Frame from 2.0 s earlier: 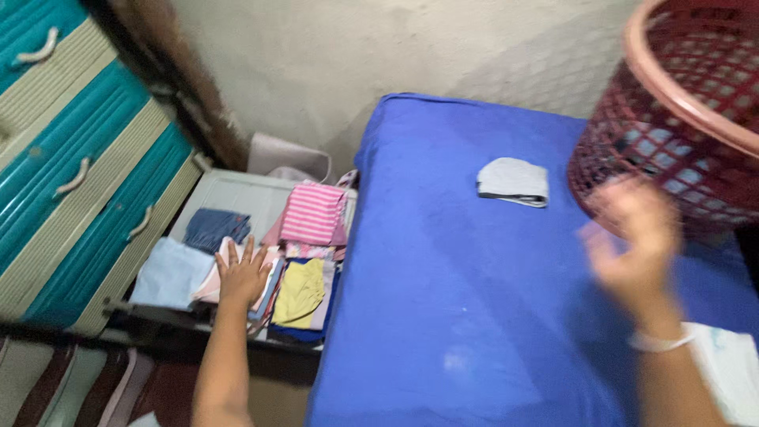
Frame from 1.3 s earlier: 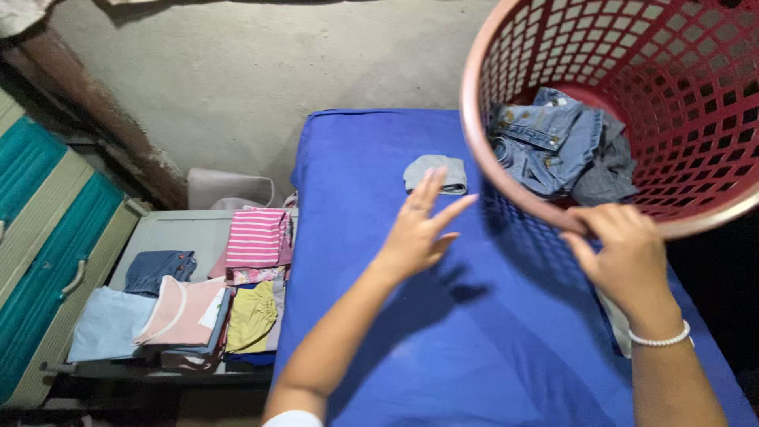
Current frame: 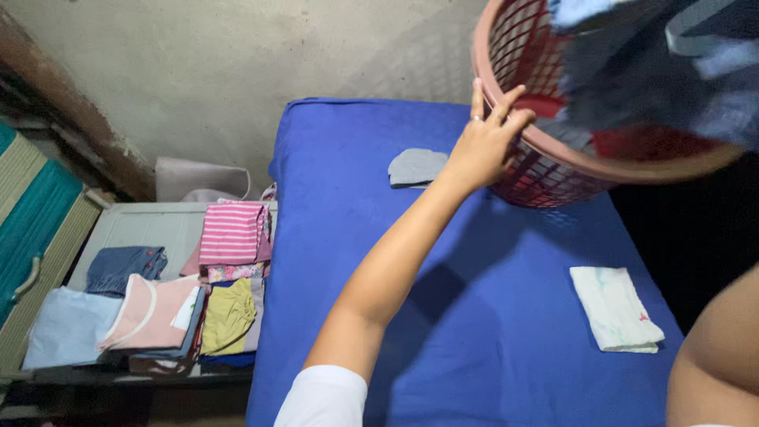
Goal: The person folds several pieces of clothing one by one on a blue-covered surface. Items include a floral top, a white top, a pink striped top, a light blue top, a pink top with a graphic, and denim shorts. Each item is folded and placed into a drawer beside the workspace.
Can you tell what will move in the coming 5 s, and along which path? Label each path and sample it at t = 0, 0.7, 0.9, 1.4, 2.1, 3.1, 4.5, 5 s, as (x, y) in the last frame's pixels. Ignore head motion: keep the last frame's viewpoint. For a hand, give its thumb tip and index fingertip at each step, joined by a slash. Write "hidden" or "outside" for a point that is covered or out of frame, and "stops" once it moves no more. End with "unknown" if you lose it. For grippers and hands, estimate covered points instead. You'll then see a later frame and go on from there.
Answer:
red plastic laundry basket: (593, 113) (551, 140) stops
denim overall shorts: (658, 65) (515, 229) (484, 222) (398, 321) (425, 328) (384, 292) (385, 288) (379, 287)
left hand: (509, 150)/(530, 117) (440, 269)/(460, 231) (379, 228)/(378, 220) (345, 406)/(355, 393) (310, 263)/(298, 249) (296, 242)/(276, 233) (278, 235)/(272, 239) (256, 294)/(269, 278)
right hand: (684, 71)/(675, 52) (612, 162)/(583, 154) (618, 206)/(589, 195) (502, 368)/(480, 322) (566, 268)/(540, 245) (495, 248)/(496, 230) (520, 244)/(520, 237) (481, 274)/(476, 262)

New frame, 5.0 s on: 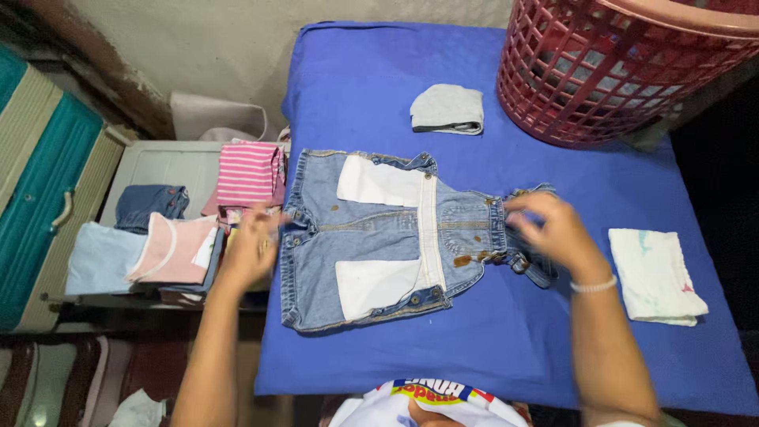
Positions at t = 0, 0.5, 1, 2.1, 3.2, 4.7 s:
denim overall shorts: (397, 237) (401, 235) (396, 237) (404, 190) (413, 204) (409, 193)
left hand: (273, 240)/(286, 224) (279, 280)/(295, 271) (278, 284)/(293, 274) (305, 175)/(297, 177) (329, 172)/(309, 164) (444, 211)/(430, 169)
right hand: (512, 225)/(508, 212) (516, 268)/(511, 257) (561, 273)/(546, 253) (559, 182)/(559, 180) (442, 197)/(461, 189) (546, 172)/(564, 158)

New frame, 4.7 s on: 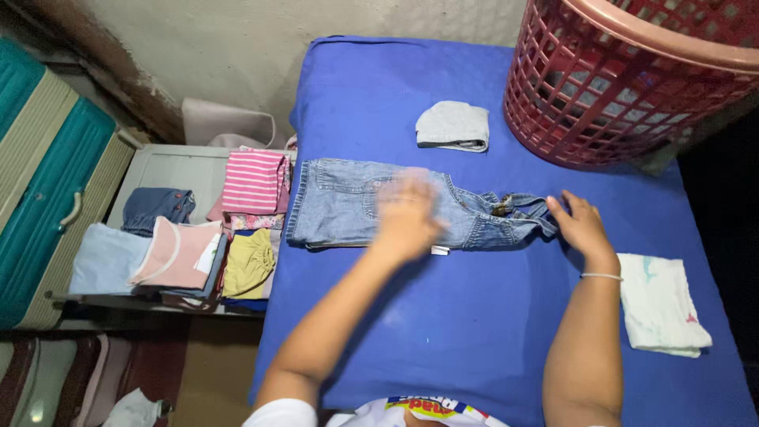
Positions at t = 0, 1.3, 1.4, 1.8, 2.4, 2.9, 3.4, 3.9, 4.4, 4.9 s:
denim overall shorts: (409, 210) (361, 211) (360, 208) (363, 204) (400, 220) (382, 221) (375, 222) (383, 231) (381, 229) (377, 226)
left hand: (443, 229)/(431, 187) (410, 230)/(405, 225) (385, 233)/(366, 221) (439, 213)/(435, 183) (433, 207)/(426, 178) (375, 180)/(360, 173) (350, 193)/(353, 190) (378, 212)/(374, 180) (368, 208)/(354, 180) (367, 207)/(336, 186)
right hand: (545, 196)/(564, 183) (417, 228)/(423, 192) (411, 231)/(417, 194) (417, 237)/(419, 203) (457, 216)/(459, 193) (388, 245)/(404, 198) (364, 248)/(370, 212) (388, 209)/(386, 178) (374, 216)/(379, 181) (378, 218)/(385, 183)

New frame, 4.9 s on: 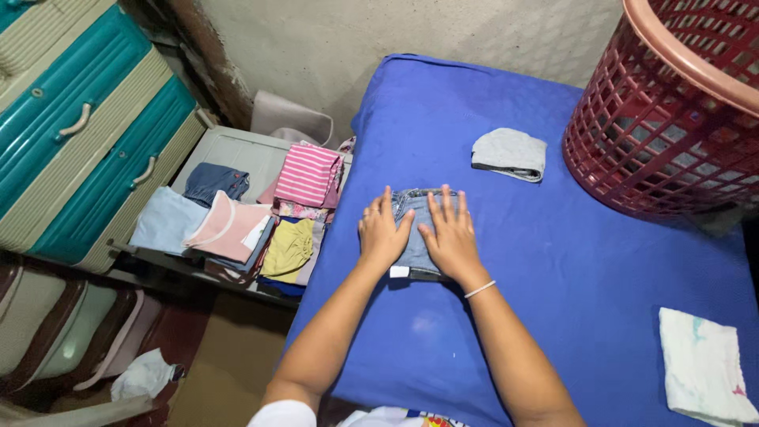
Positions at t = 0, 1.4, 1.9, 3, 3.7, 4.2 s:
denim overall shorts: (417, 235) (213, 167) (206, 182) (214, 172) (213, 170) (211, 163)
left hand: (411, 215)/(384, 190) (202, 169)/(184, 181) (199, 179)/(178, 200) (238, 186)/(224, 167) (226, 180)/(219, 164) (328, 214)/(338, 191)
right hand: (420, 227)/(432, 194) (423, 246)/(420, 241) (435, 249)/(432, 246) (435, 246)/(433, 243) (412, 237)/(411, 234) (412, 239)/(411, 237)

